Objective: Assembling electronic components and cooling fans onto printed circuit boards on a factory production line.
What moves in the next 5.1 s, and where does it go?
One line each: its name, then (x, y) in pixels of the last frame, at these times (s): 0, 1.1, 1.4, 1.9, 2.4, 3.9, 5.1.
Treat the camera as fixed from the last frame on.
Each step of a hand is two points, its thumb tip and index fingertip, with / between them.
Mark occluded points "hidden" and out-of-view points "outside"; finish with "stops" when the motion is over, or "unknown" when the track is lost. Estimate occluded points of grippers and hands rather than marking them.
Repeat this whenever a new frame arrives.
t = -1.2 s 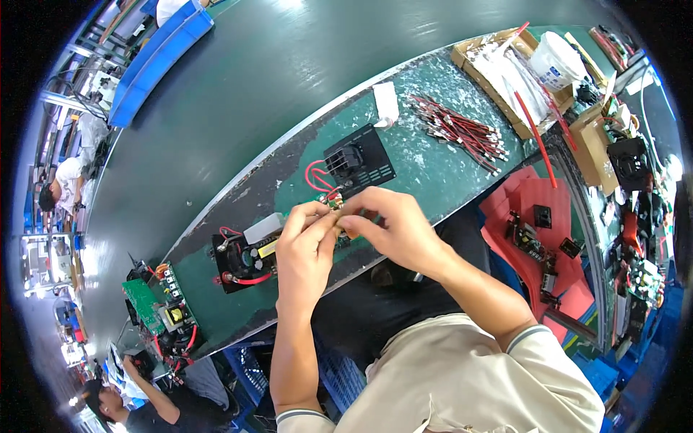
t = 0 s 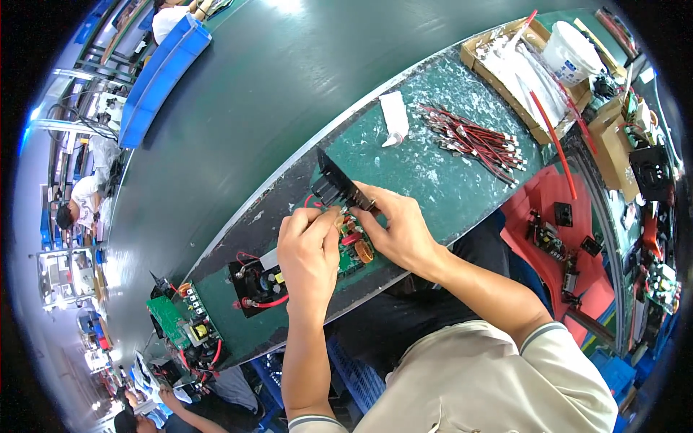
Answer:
green circuit board assembly: (290, 271) (290, 271) (290, 271) (300, 265) (309, 260) (295, 257) (295, 257)
black vented end panel with socket: (341, 184) (333, 191) (347, 172) (344, 160) (345, 162) (339, 168) (339, 168)
long red-handled brush: (556, 142) (556, 142) (556, 142) (556, 142) (556, 142) (569, 106) (579, 116)
left hand: (334, 224)/(337, 209) (333, 226)/(333, 213) (240, 282)/(216, 264) (350, 272)/(290, 238) (349, 273)/(295, 240) (237, 329)/(229, 325) (230, 317)/(224, 314)
right hand: (360, 209)/(350, 183) (355, 220)/(347, 191) (378, 234)/(387, 218) (368, 257)/(349, 214) (372, 263)/(351, 213) (550, 93)/(551, 89) (554, 101)/(552, 98)

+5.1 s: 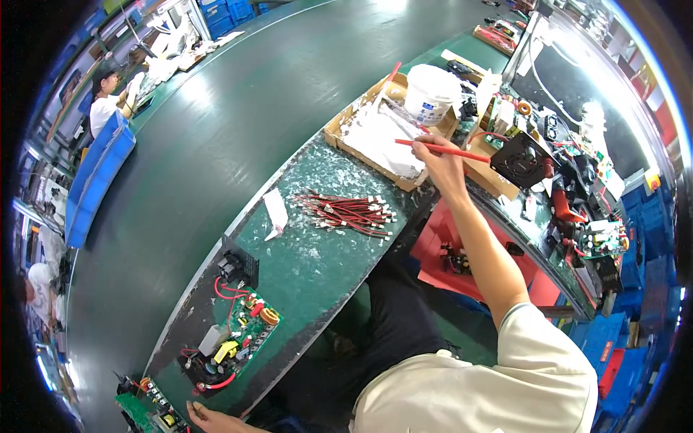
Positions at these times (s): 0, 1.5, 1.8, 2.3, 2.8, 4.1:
green circuit board assembly: (230, 345) (236, 321) (240, 317) stops
long red-handled brush: (439, 148) (312, 333) (311, 343) (289, 353) (278, 364) (277, 372)
left hand: (191, 405)/(186, 403) (274, 354)/(226, 342) (278, 348)/(225, 339) stops
right hand: (416, 144)/(415, 142) (303, 326)/(290, 320) (296, 335)/(287, 332) (278, 338)/(269, 338) (269, 352)/(258, 352) (275, 350)/(260, 357)

